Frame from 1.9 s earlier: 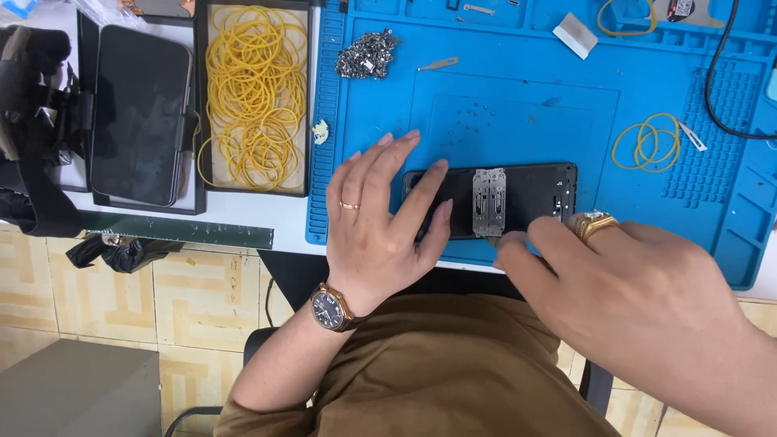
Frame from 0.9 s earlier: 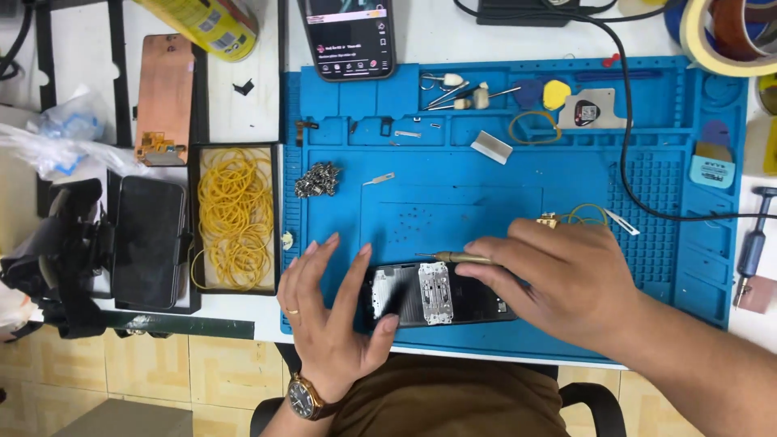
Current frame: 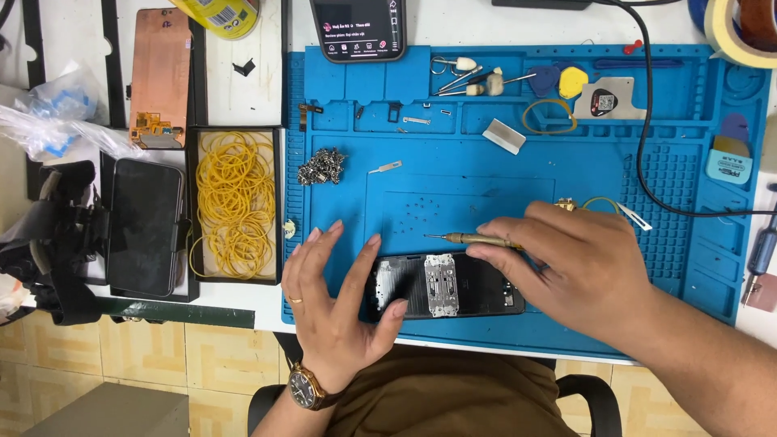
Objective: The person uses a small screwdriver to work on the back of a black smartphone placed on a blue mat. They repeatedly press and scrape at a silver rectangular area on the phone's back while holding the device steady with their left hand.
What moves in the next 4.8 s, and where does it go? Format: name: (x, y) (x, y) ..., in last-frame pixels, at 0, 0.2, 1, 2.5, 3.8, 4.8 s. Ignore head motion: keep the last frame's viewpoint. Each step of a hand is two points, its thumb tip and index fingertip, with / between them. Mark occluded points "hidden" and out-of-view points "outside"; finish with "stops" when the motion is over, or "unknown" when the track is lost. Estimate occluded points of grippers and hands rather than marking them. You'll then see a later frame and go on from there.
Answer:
small brass and yellow screwdriver: (492, 240) (495, 240) (495, 240) (490, 230) (500, 227) (503, 228)
left hand: (401, 302)/(374, 241) (403, 302)/(375, 243) (400, 291)/(376, 242) (439, 316)/(425, 234) (441, 308)/(424, 230) (440, 306)/(422, 233)
right hand: (475, 257)/(486, 232) (477, 256)/(487, 234) (477, 255)/(488, 232) (465, 244)/(475, 230) (482, 238)/(494, 227) (484, 237)/(494, 229)

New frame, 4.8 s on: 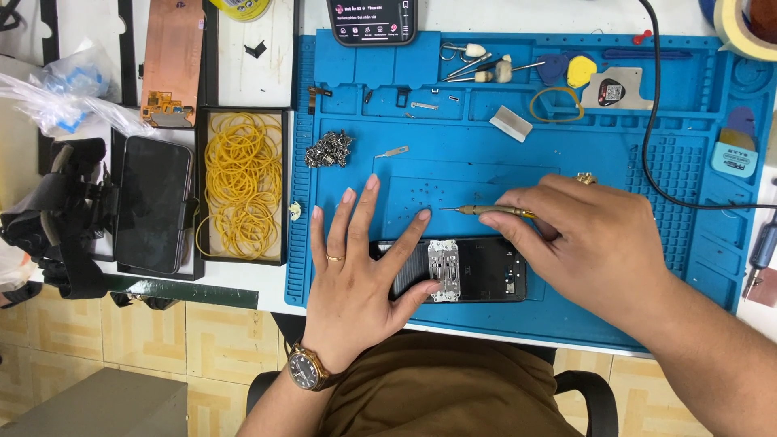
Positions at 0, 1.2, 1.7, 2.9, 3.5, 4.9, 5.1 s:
small brass and yellow screwdriver: (507, 210) (506, 216) (473, 292) (428, 332) (438, 329) (446, 224) (467, 268)
black smartphone with silver hinge plate: (446, 271) (444, 274) (430, 270) (407, 307) (398, 310) (417, 290) (418, 287)
left hand: (442, 286)/(427, 214) (398, 299)/(398, 287) (391, 288)/(394, 275) (381, 298)/(372, 285) (360, 282)/(339, 259) (379, 270)/(368, 225) (374, 267)/(365, 226)
right hand: (488, 219)/(498, 211) (495, 224)/(494, 203) (489, 300)/(498, 282) (430, 347)/(483, 375) (457, 345)/(477, 353) (436, 231)/(453, 216) (480, 294)/(486, 261)

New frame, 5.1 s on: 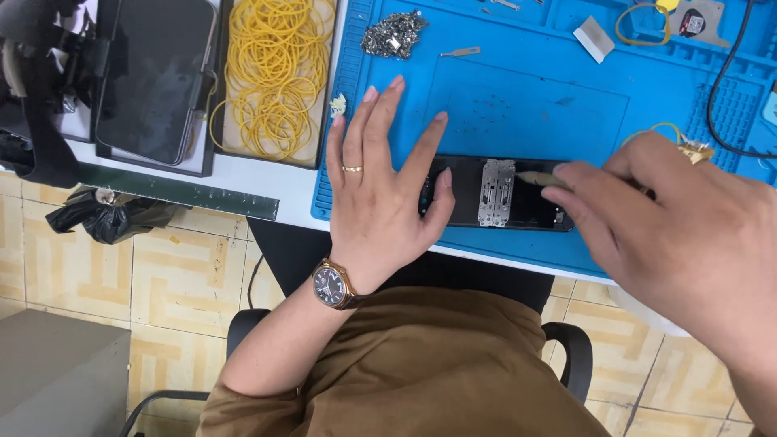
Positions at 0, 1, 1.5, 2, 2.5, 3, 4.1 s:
small brass and yellow screwdriver: (546, 180) (531, 215) (522, 217) (524, 216) (523, 217) (519, 218) (544, 218)
left hand: (444, 169)/(444, 118) (443, 172)/(446, 136) (443, 175)/(444, 138) (443, 175)/(447, 139) (441, 178)/(445, 142) (441, 181)/(444, 145) (495, 188)/(499, 126)
right hand: (557, 208)/(573, 171) (546, 242)/(563, 219) (563, 231)/(556, 222) (543, 237)/(559, 220) (516, 232)/(583, 248) (588, 213)/(581, 242) (534, 246)/(593, 237)

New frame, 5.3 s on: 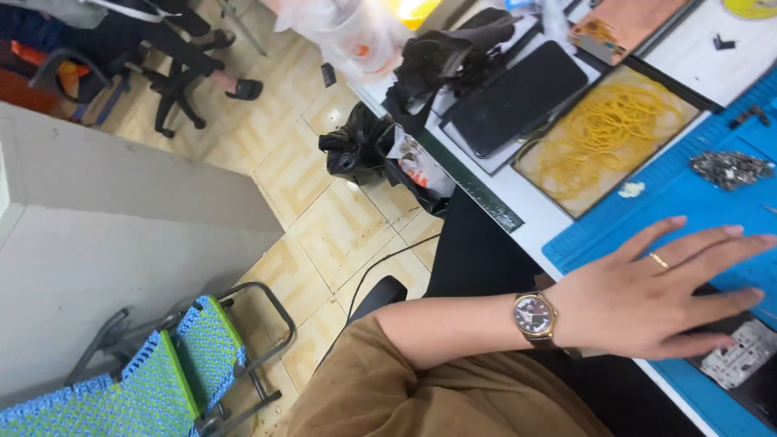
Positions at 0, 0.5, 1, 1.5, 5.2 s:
black smartphone with silver hinge plate: (741, 354) (699, 340) (684, 353) (751, 323) hidden
left hand: (728, 341)/(757, 302) (696, 323)/(724, 279) (667, 334)/(683, 315) (691, 352)/(673, 331) (693, 354)/(690, 325)

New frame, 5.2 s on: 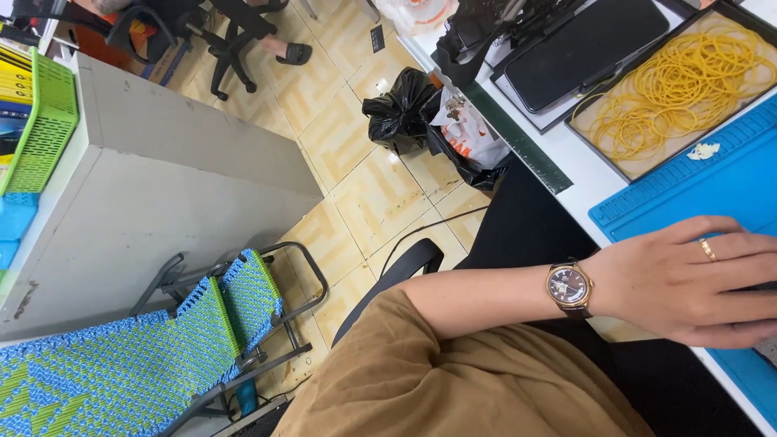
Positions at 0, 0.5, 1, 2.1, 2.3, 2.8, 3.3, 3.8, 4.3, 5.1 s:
black smartphone with silver hinge plate: hidden (770, 347) outside outside outside outside outside outside outside outside
left hand: outside (775, 315)/outside outside outside outside outside outside outside outside outside

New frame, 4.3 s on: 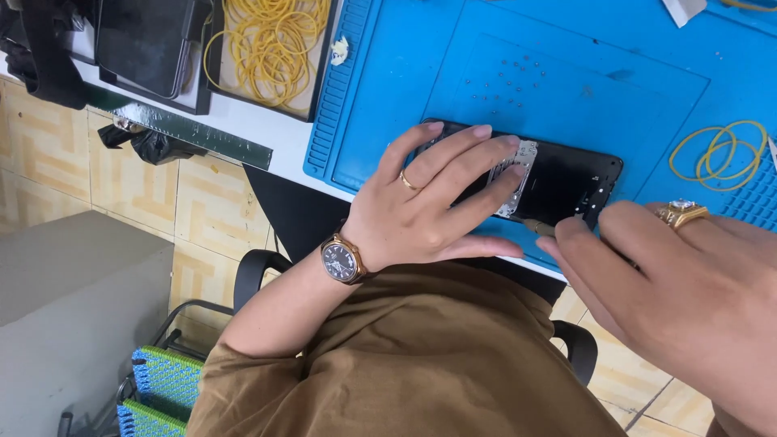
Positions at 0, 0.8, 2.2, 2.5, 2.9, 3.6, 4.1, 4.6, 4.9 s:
small brass and yellow screwdriver: (544, 228) (528, 234) (510, 236) (529, 236) (546, 217) (550, 89) (590, 191) (590, 216) (573, 222)
black smartphone with silver hinge plate: (517, 178) (500, 183) (504, 189) (506, 187) (511, 183) (511, 174) (527, 169) (517, 179) (515, 179)
left hand: (535, 257)/(514, 175) (522, 247)/(522, 154) (521, 240)/(516, 169) (478, 226)/(519, 155) (438, 178)/(468, 87) (459, 155)/(488, 61) (481, 165)/(508, 94) (486, 157)/(489, 61) (482, 160)/(490, 64)
right hand: (550, 251)/(583, 236) (532, 240)/(595, 292) (575, 255)/(567, 277) (530, 258)/(598, 296) (550, 226)/(581, 228) (532, 101)/(554, 65) (602, 210)/(622, 197) (596, 252)/(631, 215) (578, 241)/(609, 230)

